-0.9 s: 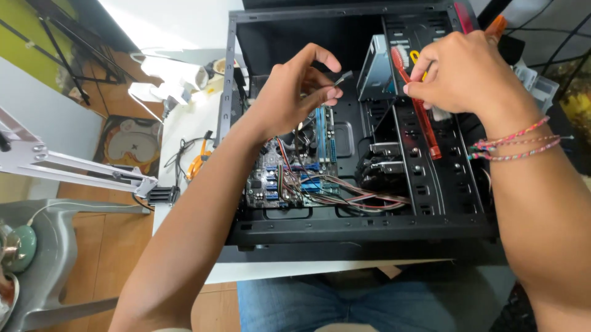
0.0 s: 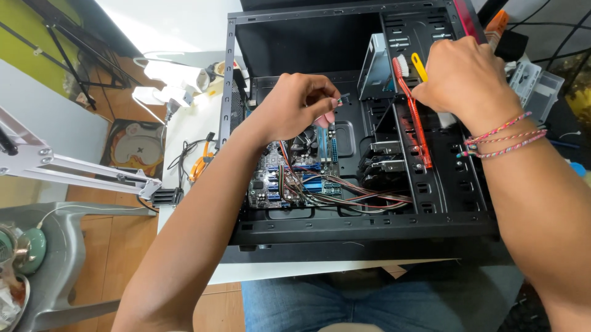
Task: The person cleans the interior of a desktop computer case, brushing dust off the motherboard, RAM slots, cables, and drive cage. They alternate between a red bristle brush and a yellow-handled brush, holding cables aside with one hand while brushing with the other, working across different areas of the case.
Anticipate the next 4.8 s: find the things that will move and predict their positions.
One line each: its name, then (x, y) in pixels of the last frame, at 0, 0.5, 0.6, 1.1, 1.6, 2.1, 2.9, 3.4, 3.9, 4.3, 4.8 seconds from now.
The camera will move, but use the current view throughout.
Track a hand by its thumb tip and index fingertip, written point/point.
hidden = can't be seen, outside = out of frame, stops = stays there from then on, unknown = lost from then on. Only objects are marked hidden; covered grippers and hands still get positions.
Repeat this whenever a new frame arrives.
yellow-handled brush: (421, 70) (353, 81) (352, 88) (358, 79) (358, 79) (364, 69) (370, 64) (374, 62) (371, 65) (361, 78) (362, 80)
thin cable with black connector: (336, 101) (319, 116) (319, 114) (319, 115) (320, 116) (324, 107) (328, 102) (328, 103) (330, 107) (326, 116) (327, 115)
left hand: (334, 103)/(335, 104) (329, 106)/(337, 107) (326, 104)/(335, 103) (328, 105)/(333, 109) (326, 107)/(333, 110) (327, 109)/(333, 108) (325, 102)/(333, 108) (325, 104)/(332, 109) (326, 112)/(331, 108) (336, 126)/(331, 105) (335, 127)/(330, 107)
right hand: (421, 92)/(440, 73) (343, 86)/(339, 62) (348, 90)/(343, 79) (356, 81)/(357, 76) (356, 80)/(356, 76) (361, 71)/(360, 65) (364, 66)/(365, 64) (371, 62)/(368, 58) (366, 64)/(364, 59) (358, 80)/(355, 77) (358, 85)/(354, 80)

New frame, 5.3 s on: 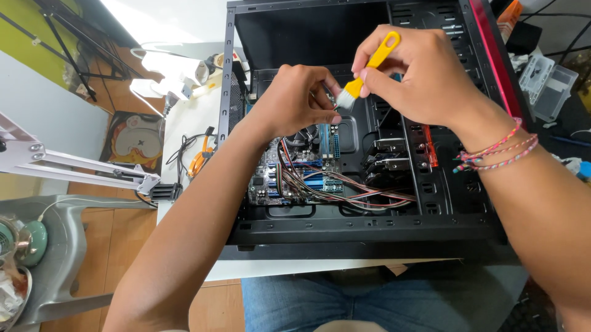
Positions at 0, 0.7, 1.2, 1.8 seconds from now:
yellow-handled brush: (368, 70) (371, 68) (374, 64) (384, 50)
thin cable with black connector: (332, 106) (332, 100) (332, 97) (333, 93)
left hand: (337, 119)/(334, 97) (336, 114)/(336, 92) (333, 105)/(334, 93) (328, 93)/(332, 92)
right hand: (362, 74)/(362, 70) (367, 72)/(368, 69) (370, 69)/(371, 65) (380, 49)/(383, 47)

